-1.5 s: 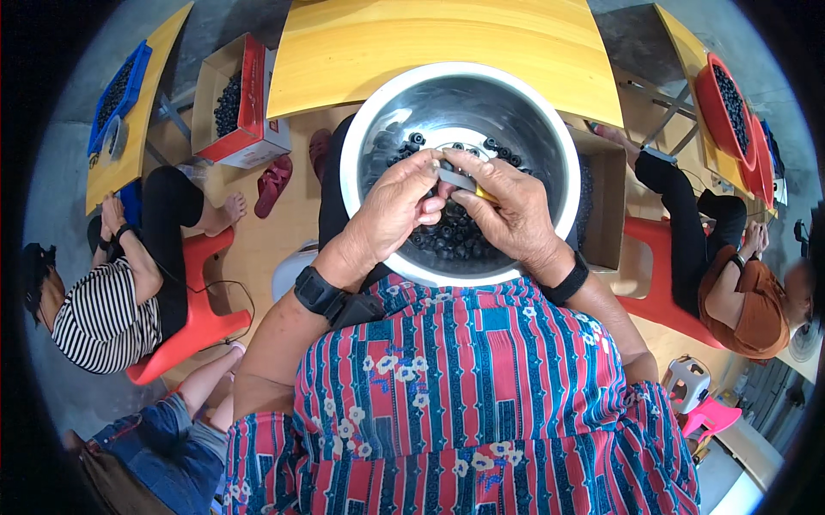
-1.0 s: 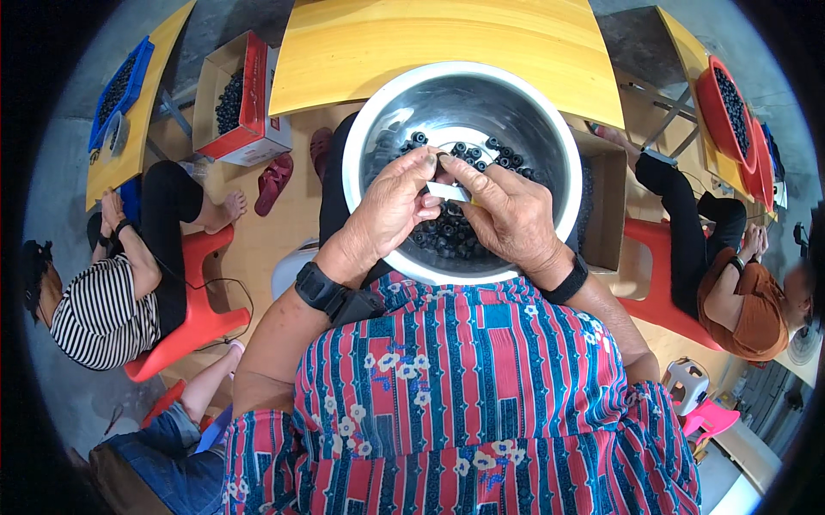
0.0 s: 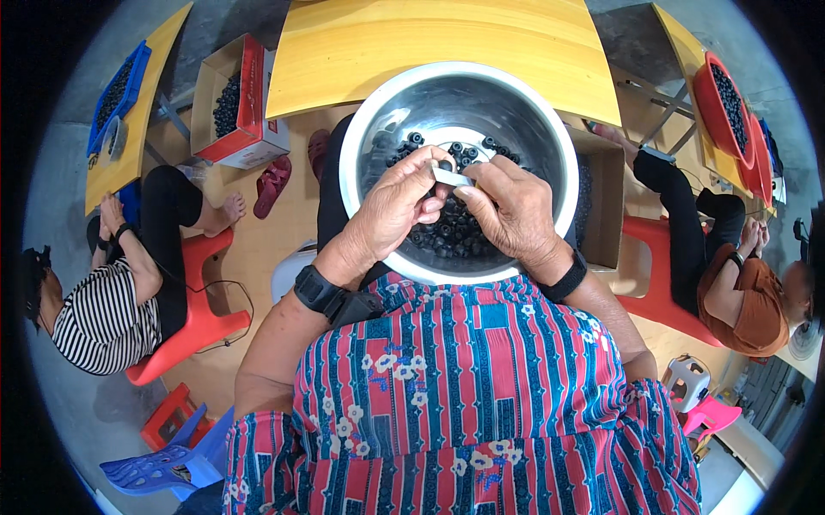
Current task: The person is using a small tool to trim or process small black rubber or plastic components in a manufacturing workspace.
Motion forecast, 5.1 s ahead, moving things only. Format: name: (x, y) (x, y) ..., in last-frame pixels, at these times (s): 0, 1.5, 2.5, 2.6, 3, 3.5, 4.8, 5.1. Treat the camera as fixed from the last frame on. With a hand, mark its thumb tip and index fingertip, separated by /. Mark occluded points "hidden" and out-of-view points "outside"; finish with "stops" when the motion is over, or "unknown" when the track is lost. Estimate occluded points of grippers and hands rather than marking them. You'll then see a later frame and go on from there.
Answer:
small yellow-handled knife: (464, 182) (487, 147) (495, 174) (495, 174) (488, 174) (489, 159) (462, 177) (461, 175)
small black rubber cap: hidden hidden (462, 172) (463, 172) (464, 175) (444, 163) stops
left hand: (434, 159)/(453, 170) (429, 208)/(428, 197) (454, 174)/(462, 166) (455, 178)/(465, 170) (453, 175)/(467, 176) (433, 158)/(448, 163) stops
right hand: (461, 192)/(469, 176) (484, 158)/(486, 159) (465, 187)/(463, 155) (463, 189)/(464, 155) (461, 187)/(460, 160) (470, 175)/(473, 160) (461, 186)/(469, 177) (459, 183)/(471, 178)

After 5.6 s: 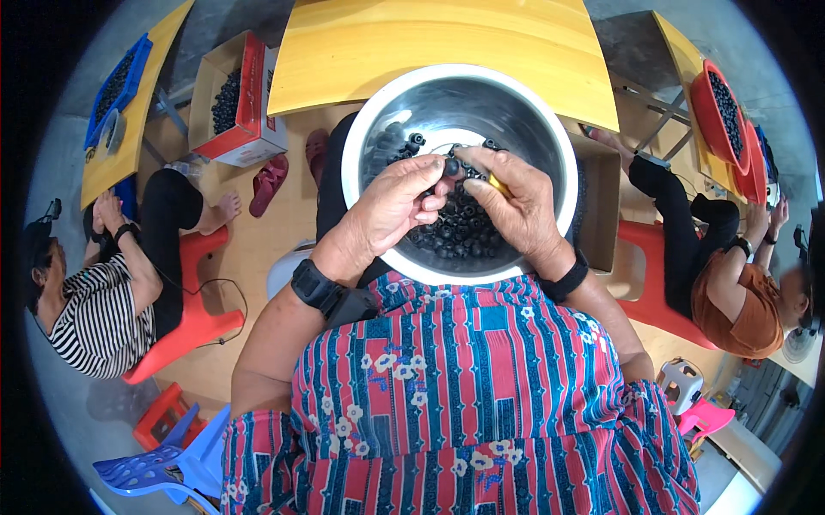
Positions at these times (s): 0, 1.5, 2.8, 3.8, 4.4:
small yellow-handled knife: (487, 179) (507, 162) (512, 164) (487, 156) (470, 181)
small black rubber cap: (451, 167) (434, 141) hidden hidden hidden
left hand: (439, 159)/(455, 176) (420, 120)/(438, 135) (456, 171)/(464, 160) (442, 161)/(453, 163) (440, 166)/(454, 166)
right hand: (466, 183)/(462, 152) (484, 166)/(489, 131) (486, 169)/(485, 146) (482, 170)/(481, 159) (462, 194)/(472, 177)

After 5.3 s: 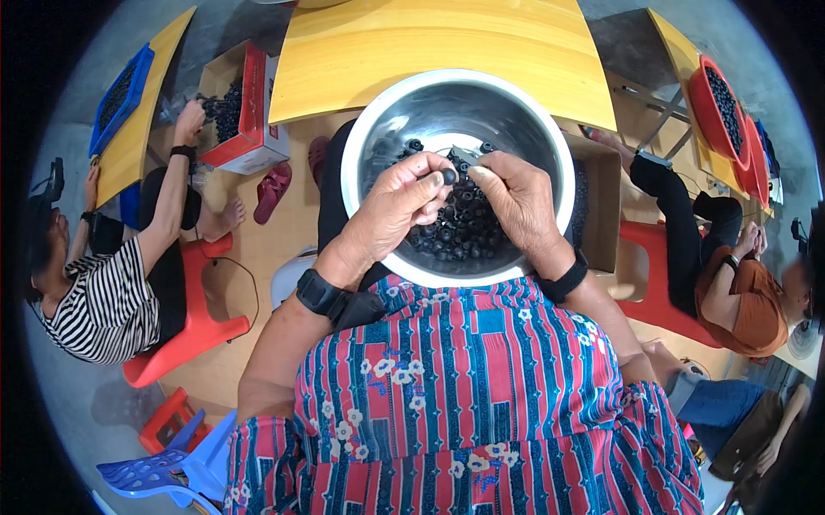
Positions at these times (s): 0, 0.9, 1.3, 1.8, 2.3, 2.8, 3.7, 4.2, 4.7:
small yellow-handled knife: (472, 161) (460, 197) (459, 189) (461, 184) (461, 183) (482, 184) (514, 167) (506, 167) (506, 167)
small black rubber cap: (449, 176) (435, 168) (441, 171) (441, 171) (442, 171) (443, 174) (426, 180) hidden hidden
left hand: (441, 177)/(454, 178) (429, 166)/(443, 165) (433, 169)/(446, 166) (432, 170)/(448, 169) (434, 169)/(448, 170) (434, 172)/(449, 171) (425, 149)/(439, 161) (438, 195)/(443, 186) (440, 192)/(445, 182)
right hand: (473, 172)/(477, 170) (467, 203)/(444, 161) (456, 197)/(464, 182) (461, 192)/(468, 177) (457, 193)/(467, 182) (461, 195)/(457, 158) (490, 168)/(494, 146) (485, 171)/(488, 148) (489, 169)/(483, 147)

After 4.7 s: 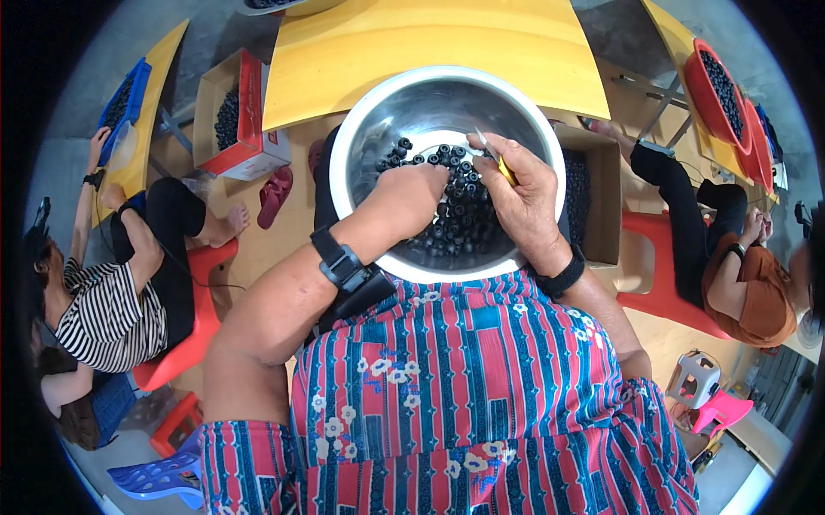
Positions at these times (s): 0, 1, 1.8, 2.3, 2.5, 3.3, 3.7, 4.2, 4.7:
small yellow-handled knife: (498, 160) (472, 176) (467, 168) (450, 183) (450, 184) (448, 166) (473, 165) (442, 193) (433, 166)
small black rubber cap: hidden (451, 179) (432, 171) (431, 170) (431, 171) (427, 170) (430, 166) (421, 166) (395, 123)
left hand: (435, 189)/(440, 178) (433, 166)/(449, 179) (422, 159)/(443, 168) (421, 165)/(436, 174) (421, 165)/(436, 175) (418, 161)/(433, 174) (418, 161)/(436, 172) (412, 160)/(429, 160) (386, 111)/(411, 122)
right hand: (480, 163)/(473, 141) (450, 190)/(445, 164) (451, 183)/(457, 164) (443, 196)/(454, 182) (443, 195)/(454, 181) (451, 172)/(460, 171) (455, 175)/(450, 146) (440, 207)/(428, 163) (436, 178)/(441, 164)

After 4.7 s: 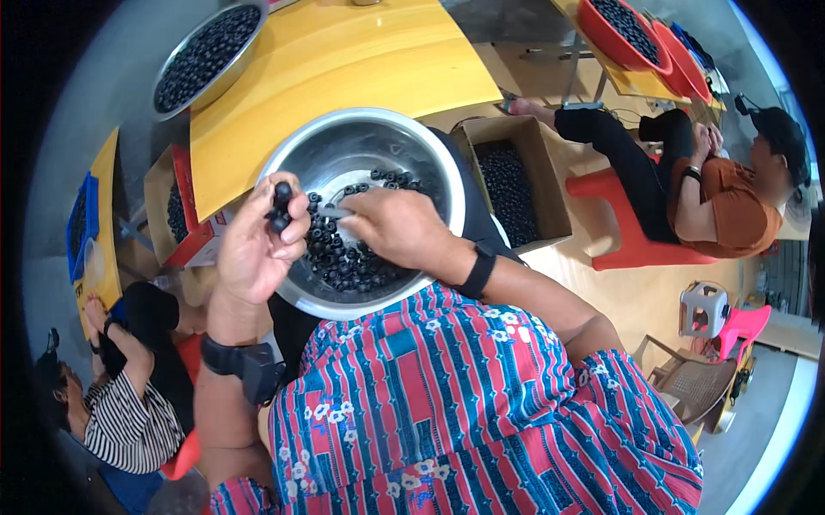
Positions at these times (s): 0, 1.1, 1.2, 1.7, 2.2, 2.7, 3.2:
small yellow-handled knife: (340, 212) hidden hidden (372, 173) (370, 180) (371, 163) (378, 153)
left hand: (271, 185)/(295, 186) (306, 210)/(313, 209) (328, 240)/(331, 233) (365, 277)/(359, 264) (359, 283)/(356, 271) (355, 233)/(350, 213) (380, 247)/(390, 224)
right hand: (345, 222)/(349, 207) (356, 196)/(362, 188) (368, 182)/(369, 173) (373, 183)/(374, 173) (371, 189)/(373, 179) (374, 178)/(371, 168) (380, 169)/(373, 156)

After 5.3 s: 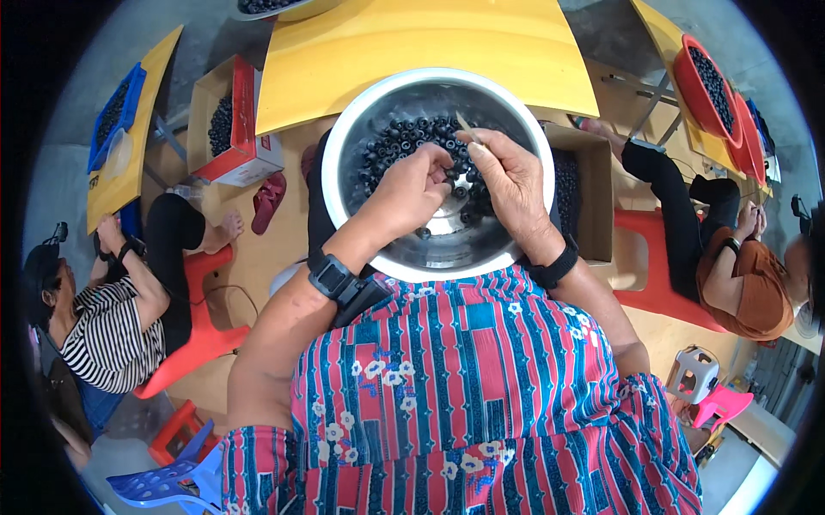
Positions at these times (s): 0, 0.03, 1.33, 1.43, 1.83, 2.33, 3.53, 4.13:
small yellow-handled knife: (470, 134) (468, 135) (470, 172) (471, 172) (479, 174) (456, 169) (447, 178) (443, 168)
small black rubber cap: hidden hidden (449, 174) (450, 175) (455, 178) (430, 162) stops
left hand: (440, 186)/(442, 167) (443, 184)/(444, 163) (437, 173)/(445, 161) (438, 172)/(444, 162) (439, 176)/(456, 168) (420, 156)/(436, 160) stops
right hand: (468, 150)/(462, 138) (465, 152)/(460, 140) (447, 185)/(439, 160) (449, 187)/(441, 160) (451, 187)/(445, 163) (451, 180)/(453, 174) (443, 191)/(453, 179) (447, 176)/(455, 180)

